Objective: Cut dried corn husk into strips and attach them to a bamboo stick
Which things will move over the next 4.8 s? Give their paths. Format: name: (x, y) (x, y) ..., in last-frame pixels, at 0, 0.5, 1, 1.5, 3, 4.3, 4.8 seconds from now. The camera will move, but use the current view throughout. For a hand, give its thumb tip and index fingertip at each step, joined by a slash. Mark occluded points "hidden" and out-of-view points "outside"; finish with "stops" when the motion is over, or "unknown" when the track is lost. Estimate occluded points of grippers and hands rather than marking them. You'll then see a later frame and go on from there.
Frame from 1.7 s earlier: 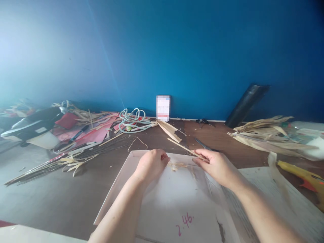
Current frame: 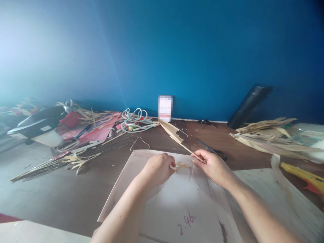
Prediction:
thin bamboo stick: (188, 150) (188, 150) (188, 150) (188, 150) (190, 141) (275, 170) (280, 170)
long pale corn husk strip: (278, 173) (278, 173) (278, 173) (278, 173) (278, 173) (283, 181) (270, 166)
left hand: (172, 170)/(174, 168) (170, 171)/(174, 174) (166, 161)/(169, 163) (166, 164)/(169, 164) (166, 157)/(167, 157) stops
right hand: (194, 159)/(192, 158) (194, 158)/(192, 159) (193, 158)/(192, 158) (193, 158)/(192, 159) (197, 152)/(197, 157) (282, 185)/(293, 189) (278, 182)/(283, 180)

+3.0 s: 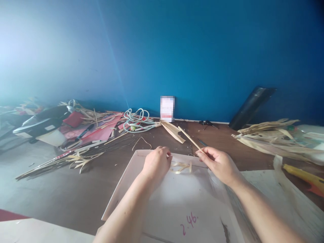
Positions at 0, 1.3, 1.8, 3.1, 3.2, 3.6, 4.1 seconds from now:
thin bamboo stick: (192, 142) (278, 172) (283, 172) (204, 136) (205, 136) (195, 143) (195, 143)
long pale corn husk strip: (281, 175) (284, 181) (271, 166) (202, 137) (203, 137) (215, 143) (215, 143)
left hand: (168, 157)/(170, 158) (168, 155)/(169, 158) (169, 155)/(169, 159) (170, 153)/(169, 156) (170, 152)/(170, 156) (165, 141)/(165, 145) (147, 123)/(147, 127)
right hand: (200, 153)/(199, 157) (285, 186)/(296, 191) (281, 183)/(286, 181) (214, 149)/(210, 142) (214, 149)/(210, 142) (207, 149)/(203, 144) (197, 160)/(193, 157)

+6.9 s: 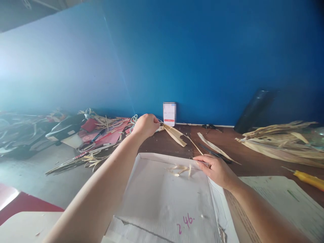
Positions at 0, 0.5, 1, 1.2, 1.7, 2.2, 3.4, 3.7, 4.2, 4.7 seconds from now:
thin bent corn husk strand: (163, 124) (182, 128) (188, 131) (198, 136) (206, 140) (196, 152) (198, 153) (201, 155) (207, 152) (208, 140)
left hand: (158, 126)/(157, 128) (180, 139)/(177, 143) (189, 145)/(186, 147) (198, 153)/(194, 153) (201, 157)/(200, 155) (197, 150)/(194, 150) (199, 156)/(201, 156) (200, 158)/(202, 159) (197, 158)/(198, 159) (195, 150)/(195, 151)
right hand: (199, 162)/(194, 159) (199, 160)/(193, 158) (207, 155)/(201, 148) (209, 157)/(205, 147) (207, 154)/(205, 155) (205, 154)/(203, 151) (203, 154)/(204, 152) (204, 154)/(204, 154) (219, 146)/(217, 147) (219, 146)/(217, 146)

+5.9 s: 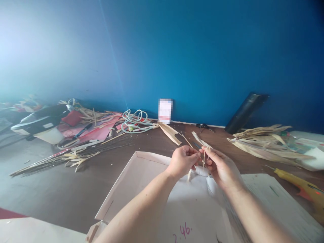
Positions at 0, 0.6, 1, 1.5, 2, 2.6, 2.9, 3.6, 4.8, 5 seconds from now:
left hand: (202, 154)/(198, 156) (201, 154)/(199, 156) (201, 155)/(199, 156) (204, 153)/(200, 157) (207, 160)/(201, 157) (208, 161)/(204, 164) (206, 160)/(202, 163) (202, 156)/(201, 160) (201, 154)/(198, 157) (201, 154)/(198, 158)
right hand: (207, 149)/(202, 148) (206, 149)/(203, 149) (206, 148)/(203, 148) (206, 149)/(202, 149) (210, 148)/(206, 149) (210, 147)/(207, 150) (211, 148)/(209, 150) (212, 148)/(210, 150) (207, 149)/(204, 147) (205, 149)/(202, 149)

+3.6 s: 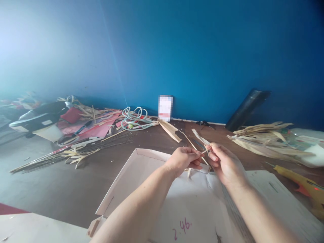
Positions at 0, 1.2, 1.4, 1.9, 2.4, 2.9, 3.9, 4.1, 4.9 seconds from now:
left hand: (203, 153)/(201, 157) (201, 151)/(198, 154) (201, 150)/(199, 154) (200, 151)/(199, 155) (200, 151)/(198, 155) (200, 148)/(198, 150) (200, 152)/(199, 155) stops
right hand: (213, 144)/(211, 147) (208, 145)/(204, 144) (206, 146)/(202, 146) (206, 147)/(202, 146) (206, 147)/(202, 148) (209, 147)/(207, 150) (207, 148)/(207, 151) (207, 148)/(205, 151) (210, 147)/(206, 148)

